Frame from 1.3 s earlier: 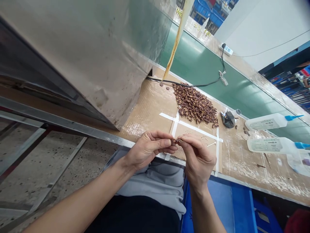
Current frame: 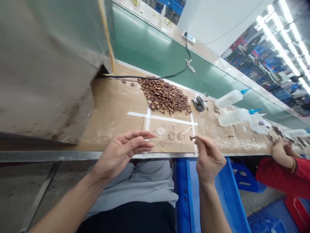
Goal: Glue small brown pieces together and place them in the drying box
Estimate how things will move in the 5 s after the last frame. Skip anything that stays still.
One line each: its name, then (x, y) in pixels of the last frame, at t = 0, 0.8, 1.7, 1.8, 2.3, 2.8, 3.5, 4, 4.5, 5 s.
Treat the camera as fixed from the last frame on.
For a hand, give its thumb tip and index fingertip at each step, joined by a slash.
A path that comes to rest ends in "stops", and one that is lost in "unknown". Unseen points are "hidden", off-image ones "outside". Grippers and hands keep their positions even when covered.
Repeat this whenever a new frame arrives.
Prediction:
small brown figurine with round base: (193, 138) (206, 143) (211, 166) (205, 169) (194, 170) (188, 165) (185, 168) (182, 170) (181, 170) (187, 171)
left hand: (147, 138)/(150, 134) (152, 136)/(150, 132) (195, 172)/(191, 168) (202, 175)/(197, 167) (200, 180)/(195, 165) (191, 168)/(190, 158) (190, 171)/(187, 158) (178, 175)/(187, 158) (179, 178)/(187, 154) (190, 175)/(180, 159)
right hand: (198, 140)/(198, 137) (210, 145)/(207, 143) (211, 172)/(221, 170) (206, 178)/(216, 175) (196, 182)/(206, 182) (189, 170)/(202, 158) (186, 170)/(192, 161) (183, 169)/(185, 161) (184, 169)/(183, 159) (190, 177)/(189, 174)

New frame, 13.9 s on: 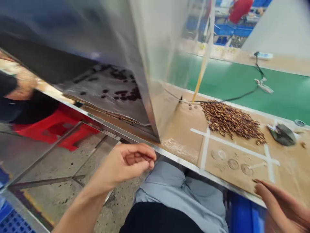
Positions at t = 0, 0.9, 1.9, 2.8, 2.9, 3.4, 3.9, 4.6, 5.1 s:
small brown and gold figurine: (255, 181) (210, 172) (232, 153) (223, 152) (222, 151) (231, 156) (218, 164) (220, 166) (227, 159)
small brown disc: hidden (209, 170) (200, 148) (200, 149) (200, 149) (200, 149) (200, 149) (201, 150) (206, 152)
left hand: (151, 160)/(155, 156) (204, 172)/(217, 163) (203, 151)/(204, 146) (202, 152)/(204, 148) (202, 152)/(204, 148) (202, 149)/(204, 147) (202, 149)/(204, 146) (203, 150)/(204, 147) (207, 151)/(208, 149)
right hand: (252, 189)/(257, 183) (215, 170)/(210, 168) (236, 154)/(237, 152) (227, 153)/(225, 151) (227, 153)/(225, 151) (235, 160)/(233, 157) (224, 168)/(220, 165) (228, 172)/(224, 167) (232, 163)/(233, 159)

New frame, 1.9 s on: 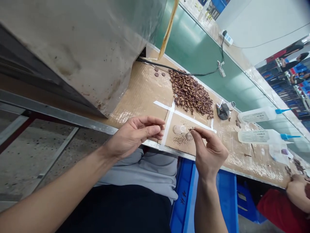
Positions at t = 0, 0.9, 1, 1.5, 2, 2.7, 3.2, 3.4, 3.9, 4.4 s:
small brown and gold figurine: (191, 130) (183, 130) (182, 129) (190, 134) (177, 141) (178, 143) (188, 138) (180, 135) (171, 133) (170, 132)
small brown disc: (161, 127) (161, 128) (161, 129) (161, 129) (160, 129) (162, 130) (167, 132) (168, 133) (166, 131) (165, 132)
left hand: (164, 131)/(165, 125) (163, 132)/(166, 127) (163, 132)/(166, 127) (163, 129)/(166, 126) (163, 129)/(166, 125) (164, 131)/(166, 126) (169, 131)/(170, 129) (169, 132)/(170, 130) (168, 130)/(168, 129) (167, 130)/(168, 129)
right hand: (195, 131)/(195, 129) (187, 131)/(185, 129) (187, 131)/(185, 129) (193, 137)/(192, 135) (181, 145)/(178, 142) (184, 147)/(182, 145) (191, 141)/(194, 138) (184, 139)/(186, 136) (176, 134)/(177, 131) (175, 134)/(176, 132)

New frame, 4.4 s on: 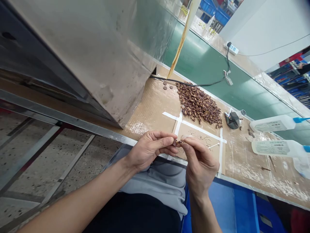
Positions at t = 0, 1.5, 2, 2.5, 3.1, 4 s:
small brown and gold figurine: (179, 142) (213, 153) (230, 161) (230, 161) (232, 199) (237, 195)
small brown disc: (175, 142) (209, 151) (228, 160) (229, 160) (229, 194) (235, 193)
left hand: (177, 140)/(177, 139) (182, 137)/(183, 138) (184, 138)/(184, 140) (186, 140)/(183, 139) (224, 197)/(231, 195) (222, 193)/(213, 191)
right hand: (184, 144)/(185, 142) (217, 157)/(219, 154) (235, 164)/(231, 161) (234, 163)/(231, 160) (236, 210)/(244, 209) (237, 199)/(236, 195)

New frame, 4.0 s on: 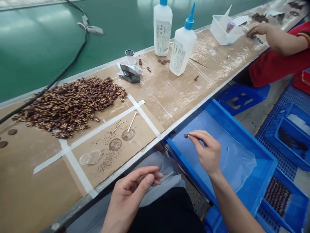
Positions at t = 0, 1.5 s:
left hand: (155, 173)/(159, 170) (150, 182)/(153, 178)
right hand: (190, 139)/(187, 137) (175, 129)/(178, 130)

